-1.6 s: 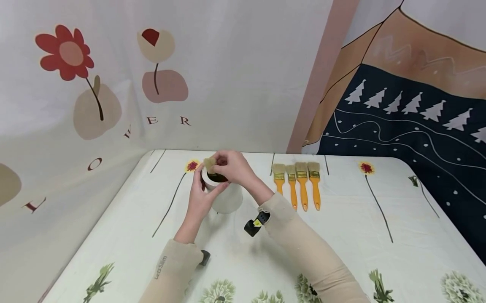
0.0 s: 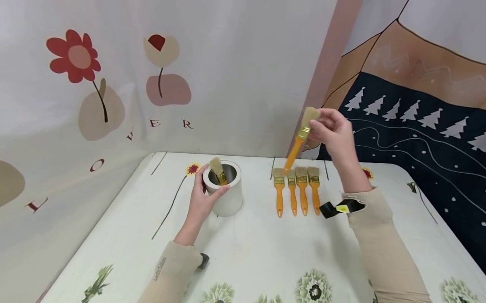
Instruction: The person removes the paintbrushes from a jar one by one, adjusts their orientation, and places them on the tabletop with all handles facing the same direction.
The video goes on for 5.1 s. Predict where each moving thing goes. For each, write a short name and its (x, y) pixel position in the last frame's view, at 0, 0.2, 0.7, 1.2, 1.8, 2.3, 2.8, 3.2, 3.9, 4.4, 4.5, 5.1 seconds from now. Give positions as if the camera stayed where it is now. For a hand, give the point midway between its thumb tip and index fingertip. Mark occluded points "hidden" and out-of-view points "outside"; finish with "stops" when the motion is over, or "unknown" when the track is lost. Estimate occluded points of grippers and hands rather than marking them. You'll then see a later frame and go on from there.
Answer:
orange-handled paintbrush: (300, 141) (316, 150) (330, 176) (328, 187) stops
right hand: (305, 117) (320, 125) (328, 151) (327, 166) (323, 176) (325, 174) (316, 155) (289, 146) (231, 152) (208, 161) (208, 162) (211, 158)

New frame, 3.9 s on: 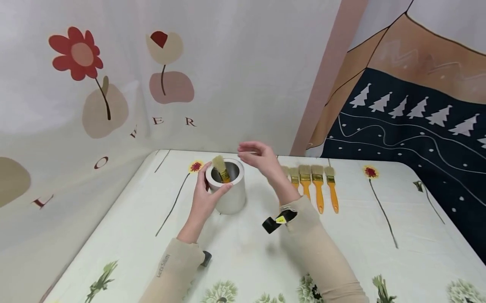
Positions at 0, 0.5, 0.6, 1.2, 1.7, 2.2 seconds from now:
orange-handled paintbrush: (225, 176) (223, 175) (222, 176) (223, 173) (236, 152) (287, 137)
right hand: (233, 150) (211, 159) (210, 160) (214, 156) (236, 127) (291, 106)

